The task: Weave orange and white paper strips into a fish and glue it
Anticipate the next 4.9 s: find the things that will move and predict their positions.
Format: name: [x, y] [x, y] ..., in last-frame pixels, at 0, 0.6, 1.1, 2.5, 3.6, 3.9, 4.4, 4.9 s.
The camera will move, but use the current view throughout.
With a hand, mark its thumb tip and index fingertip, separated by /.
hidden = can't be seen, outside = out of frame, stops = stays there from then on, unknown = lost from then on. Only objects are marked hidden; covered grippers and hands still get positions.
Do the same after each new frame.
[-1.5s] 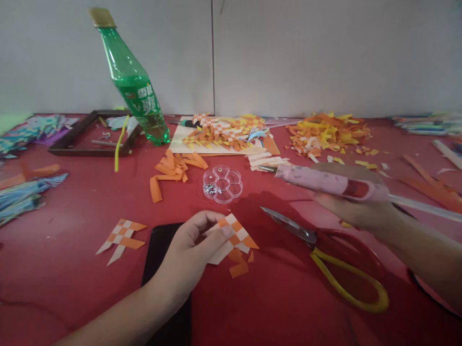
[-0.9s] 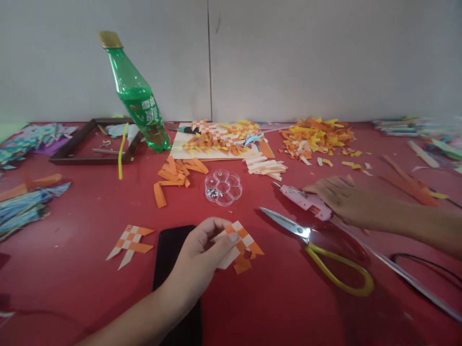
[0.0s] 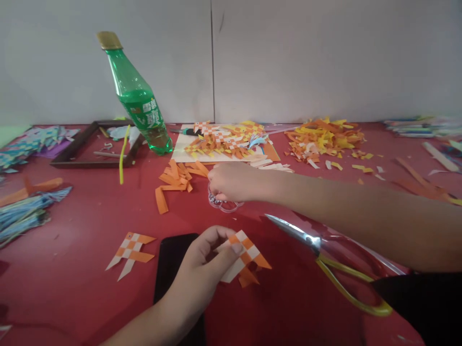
pink hot glue gun: hidden hidden hidden hidden hidden [320, 209] [355, 169] [336, 271]
orange and white woven paper fish: [244, 254] [244, 252] [244, 250] [250, 256] [245, 250] [242, 250] [240, 245] [245, 244]
left hand: [241, 240]/[236, 246] [241, 240]/[236, 242] [242, 242]/[238, 243] [245, 245]/[243, 247] [242, 240]/[233, 242] [241, 237]/[231, 240] [238, 238]/[229, 236] [241, 236]/[231, 241]
right hand: [218, 193]/[223, 196] [220, 197]/[223, 197] [260, 232]/[267, 235] [231, 197]/[234, 203] [304, 203]/[281, 205] [361, 211]/[325, 202] [347, 189]/[341, 181] [310, 253]/[299, 241]

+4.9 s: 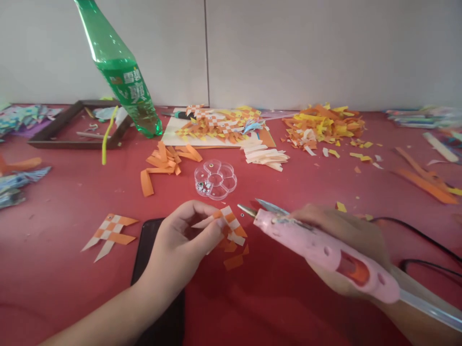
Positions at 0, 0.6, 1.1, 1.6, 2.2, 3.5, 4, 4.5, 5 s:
pink hot glue gun: [325, 253] [315, 269] [318, 271] [326, 217] [297, 198] stops
orange and white woven paper fish: [230, 225] [225, 226] [225, 227] [233, 233] [203, 209] [233, 238] [231, 242] stops
small googly eye: [243, 208] [243, 208] [243, 208] [243, 208] [243, 208] [243, 218] [242, 223] [240, 228] [240, 227]
left hand: [226, 217]/[215, 223] [232, 225]/[219, 231] [233, 226]/[219, 234] [232, 223]/[217, 230] [202, 202]/[193, 206] [231, 226]/[223, 229] [238, 235]/[230, 236] stops
right hand: [299, 236]/[289, 224] [310, 244]/[299, 241] [310, 242]/[303, 245] [319, 212]/[308, 190] [305, 202]/[284, 192] [249, 223]/[244, 222] [241, 232]/[233, 234] [240, 238]/[234, 216] [240, 234]/[239, 220]

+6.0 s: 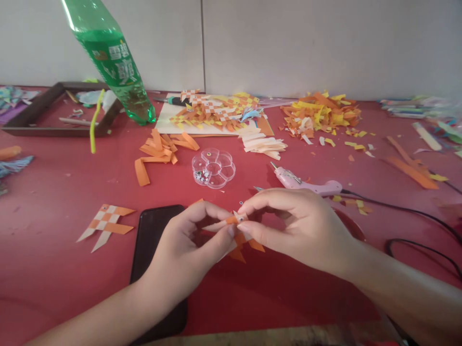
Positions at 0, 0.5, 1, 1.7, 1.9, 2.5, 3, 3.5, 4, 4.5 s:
small googly eye: [241, 217] [241, 219] [242, 219] [242, 219] [243, 219] [238, 207] [243, 210] [243, 211] [244, 211] [248, 212]
left hand: [239, 225]/[233, 227] [236, 229]/[231, 230] [235, 229]/[233, 227] [237, 228]/[233, 228] [237, 229]/[234, 227] [228, 215]/[220, 192] [237, 220]/[225, 192] [229, 211]/[219, 190] [228, 212]/[217, 191] [230, 215]/[221, 192]
right hand: [243, 222]/[240, 221] [242, 223]/[241, 223] [243, 225]/[242, 227] [247, 227]/[243, 226] [247, 227]/[243, 227] [258, 208]/[249, 207] [249, 212]/[249, 217] [249, 215]/[246, 217] [250, 214]/[247, 217] [258, 217]/[255, 221]

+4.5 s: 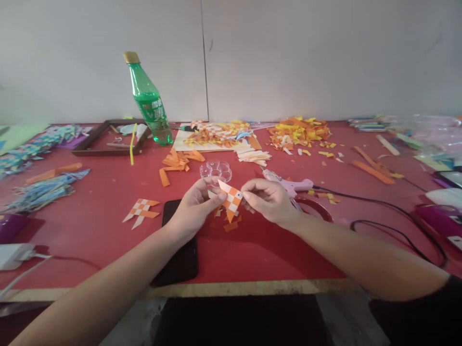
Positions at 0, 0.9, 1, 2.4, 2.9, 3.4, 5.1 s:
orange and white woven paper fish: [231, 200] [232, 188] [232, 191] [230, 206] [240, 211] [226, 200] [229, 204]
small googly eye: [238, 194] [242, 183] [241, 185] hidden [247, 212] hidden hidden
left hand: [226, 193]/[221, 182] [221, 204]/[226, 175] [223, 203]/[231, 183] [233, 209]/[229, 208] [231, 222]/[242, 214] [225, 196]/[219, 200] [227, 200]/[221, 204]
right hand: [243, 193]/[243, 199] [246, 180]/[245, 186] [245, 182]/[246, 188] unknown

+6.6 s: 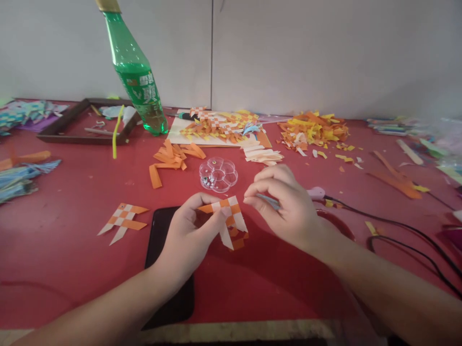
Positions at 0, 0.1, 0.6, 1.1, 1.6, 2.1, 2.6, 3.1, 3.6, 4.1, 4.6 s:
orange and white woven paper fish: [229, 214] [231, 216] [231, 220] [237, 220] [240, 226] [240, 225] [241, 226] [239, 223] [239, 225] [239, 222] [235, 214]
small googly eye: [245, 200] [243, 210] [241, 214] [248, 219] [251, 224] [251, 224] hidden hidden hidden hidden [239, 204]
left hand: [228, 206]/[222, 214] [230, 207]/[224, 216] [234, 221]/[230, 225] [232, 224]/[235, 225] [230, 225]/[238, 226] [232, 225]/[239, 226] [232, 226]/[239, 229] [232, 225]/[237, 226] [231, 225]/[237, 227] [235, 224]/[236, 225] [233, 210]/[230, 214]
right hand: [247, 196]/[248, 198] [246, 204]/[247, 205] [247, 213]/[245, 215] [245, 226]/[250, 208] [247, 226]/[248, 222] [246, 229]/[248, 221] [250, 226]/[249, 222] [251, 224]/[249, 220] [253, 224]/[248, 222] [250, 228]/[248, 217] [253, 215]/[254, 221]

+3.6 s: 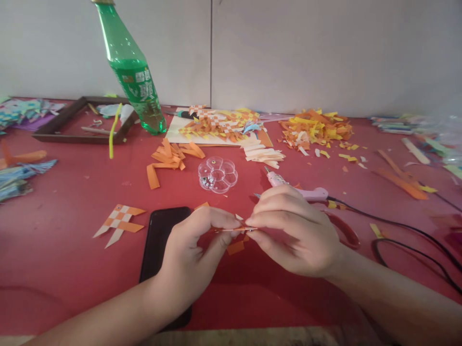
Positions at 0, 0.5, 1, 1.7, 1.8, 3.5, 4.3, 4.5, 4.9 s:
orange and white woven paper fish: [238, 230] [238, 226] [234, 218] [127, 198] [127, 200] [124, 193] stops
small googly eye: hidden hidden [238, 206] [137, 187] [134, 193] [136, 189] [136, 189] [136, 189] hidden
orange and white paper offcuts: [237, 245] [237, 245] [237, 245] [237, 245] [224, 227] [218, 217] [228, 221] [230, 222] [237, 224]
left hand: [230, 228]/[236, 231] [234, 228]/[236, 229] [232, 213]/[229, 217] [120, 200]/[116, 194] [121, 203]/[114, 196] unknown
right hand: [253, 228]/[247, 227] [249, 233]/[247, 221] [253, 218]/[254, 225] [249, 239]/[235, 223] [243, 245]/[231, 223] [236, 229]/[223, 237] [240, 235]/[234, 250] [242, 235]/[233, 247] [249, 226]/[243, 238]

